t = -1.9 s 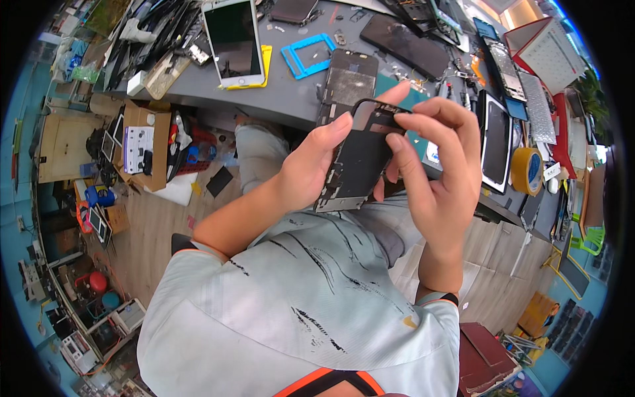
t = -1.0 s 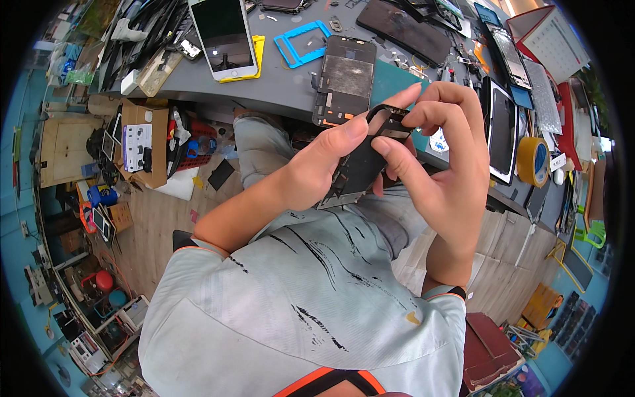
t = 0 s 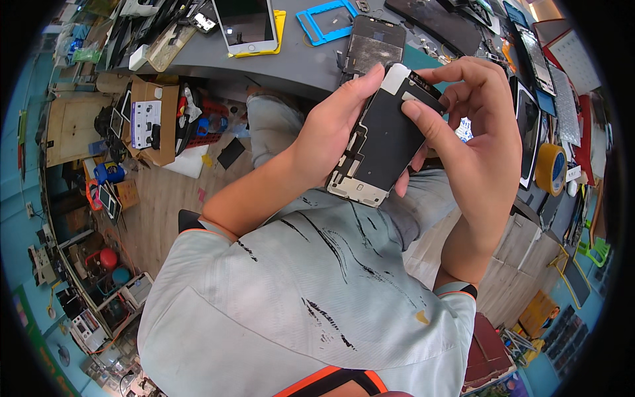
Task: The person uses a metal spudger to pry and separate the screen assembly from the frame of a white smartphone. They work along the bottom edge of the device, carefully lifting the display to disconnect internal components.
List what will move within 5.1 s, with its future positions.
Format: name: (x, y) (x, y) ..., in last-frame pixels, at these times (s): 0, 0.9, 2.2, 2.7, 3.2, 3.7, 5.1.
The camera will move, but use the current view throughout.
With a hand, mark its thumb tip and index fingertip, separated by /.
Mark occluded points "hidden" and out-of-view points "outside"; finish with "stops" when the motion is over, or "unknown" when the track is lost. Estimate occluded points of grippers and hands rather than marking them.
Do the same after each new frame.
black phone screen assembly with silver ends: (387, 137) (261, 115) (388, 71) (391, 71) stops
worn dark gray phone screen assembly: (375, 48) (371, 63) (493, 69) (497, 73) stops
roll of yellow-brown tape: (552, 169) (552, 169) (552, 169) (553, 166) (577, 198) (571, 203) (568, 214)
left hand: (370, 64)/(430, 111) (165, 117)/(206, 40) (363, 39)/(358, 10) (372, 39)/(366, 1) (349, 32)/(355, 6) (319, 30)/(334, 10) (304, 31)/(324, 15)
right hand: (415, 108)/(440, 77) (376, 142)/(377, 101) (480, 108)/(495, 83) (545, 169)/(561, 172) (572, 217)/(576, 218) (567, 207)/(573, 201) (595, 214)/(600, 202)

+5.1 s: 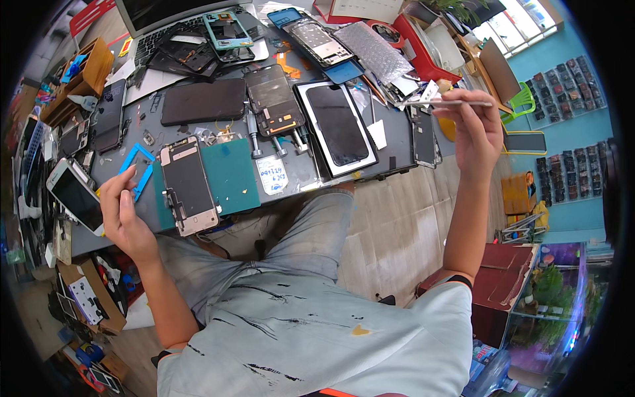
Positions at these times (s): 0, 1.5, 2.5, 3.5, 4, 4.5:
metal spudger: (451, 103) hidden (277, 303) (293, 264) (302, 276) (291, 276)
left hand: (123, 195)/(129, 170) (138, 188)/(143, 168) (240, 299)/(235, 294) (264, 264)/(266, 251) (273, 289)/(276, 290) (266, 289)/(267, 283)
right hand: (466, 108)/(462, 93) (398, 89)/(396, 82) (299, 300)/(277, 307) (289, 260)/(282, 264) (295, 282)/(285, 284) (288, 275)/(281, 279)

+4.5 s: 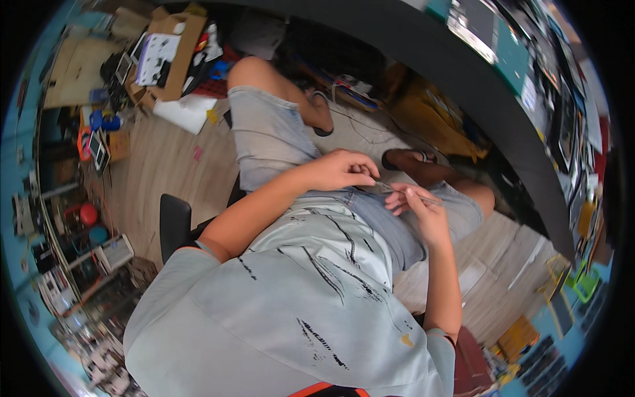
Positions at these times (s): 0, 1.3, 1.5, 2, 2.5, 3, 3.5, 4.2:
metal spudger: (407, 194) (431, 184) (417, 173) (406, 117) (476, 136) (528, 151) (537, 153) (552, 158)
clear plastic bottle with orange label: hidden (258, 83) (264, 78) (269, 76) (223, 55) outside outside (515, 10)
left hand: (371, 183)/(373, 179) (275, 77)/(253, 77) (280, 78)/(255, 79) (278, 78)/(262, 69) (229, 74)/(226, 38) (277, 14)/outside outside (519, 24)/outside
right hand: (408, 189)/(392, 187) (438, 198)/(423, 177) (416, 185)/(405, 172) (410, 121)/(393, 124) (479, 150)/(470, 128) (533, 170)/(531, 146) (541, 172)/(541, 149) (554, 159)/(551, 138)

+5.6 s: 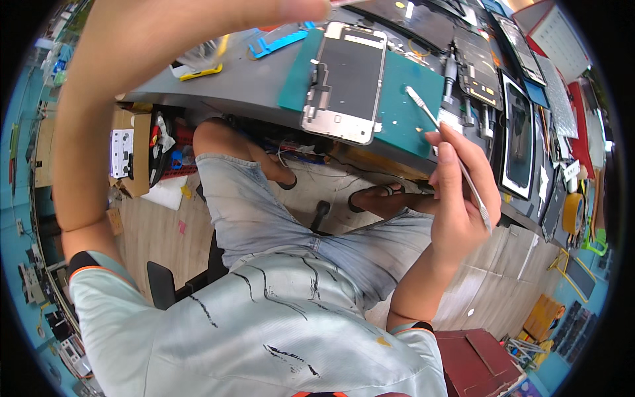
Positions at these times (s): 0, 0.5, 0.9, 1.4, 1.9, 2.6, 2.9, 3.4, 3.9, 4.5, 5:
black phone screen assembly with silver ends: (346, 81) (346, 81) (346, 81) (346, 81) (346, 81) (327, 94) (332, 103) (352, 87) (350, 85) (357, 90) (360, 91)
metal spudger: (455, 154) (408, 182) (391, 191) (389, 175) (371, 193) (419, 203) (427, 178) (448, 156) (382, 220) (376, 217) (372, 216)
clear plastic bottle with orange label: (203, 52) (228, 49) (234, 53) (200, 41) stops
right hand: (444, 148)/(445, 129) (399, 201)/(407, 170) (375, 204)/(383, 172) (379, 194)/(385, 165) (354, 210)/(358, 177) (419, 237)/(424, 197) (433, 198)/(427, 155) (451, 184)/(447, 141) (362, 237)/(379, 212) (359, 230)/(373, 208) (354, 224)/(369, 203)

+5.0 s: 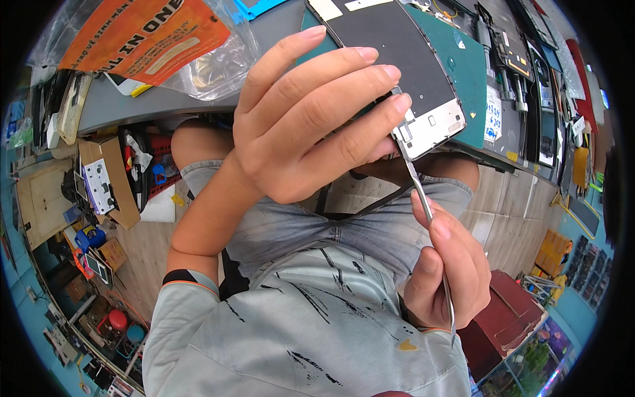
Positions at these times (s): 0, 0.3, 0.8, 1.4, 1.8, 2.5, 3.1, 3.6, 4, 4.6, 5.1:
metal spudger: (434, 228) (421, 227) (427, 237) (419, 231) (419, 231) (433, 238) (412, 233) (427, 239) (478, 218) (477, 210) (484, 211)
right hand: (412, 239)/(430, 215) (400, 237)/(418, 217) (404, 242)/(422, 225) (414, 238)/(412, 224) (409, 241)/(414, 219) (432, 249)/(430, 218) (411, 248)/(413, 221) (420, 248)/(425, 221) (482, 238)/(474, 193) (475, 226)/(466, 189) (485, 234)/(478, 193)

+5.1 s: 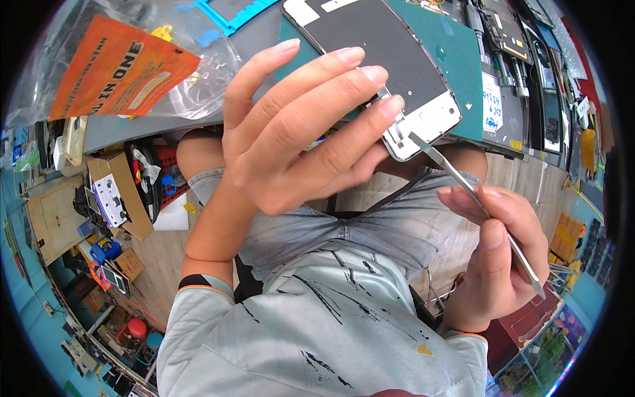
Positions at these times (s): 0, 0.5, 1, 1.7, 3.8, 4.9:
metal spudger: (485, 208) (473, 251) (456, 259) (445, 257) (485, 176) (485, 188)
left hand: (376, 147)/(385, 108) (376, 219)/(389, 196) (354, 207)/(383, 202) (366, 202)/(384, 197) (392, 173)/(369, 124) (388, 172)/(366, 121)
right hand: (488, 232)/(478, 189) (486, 283)/(482, 234) (452, 286)/(457, 259) (432, 281)/(441, 260) (499, 186)/(478, 155) (484, 197)/(468, 165)

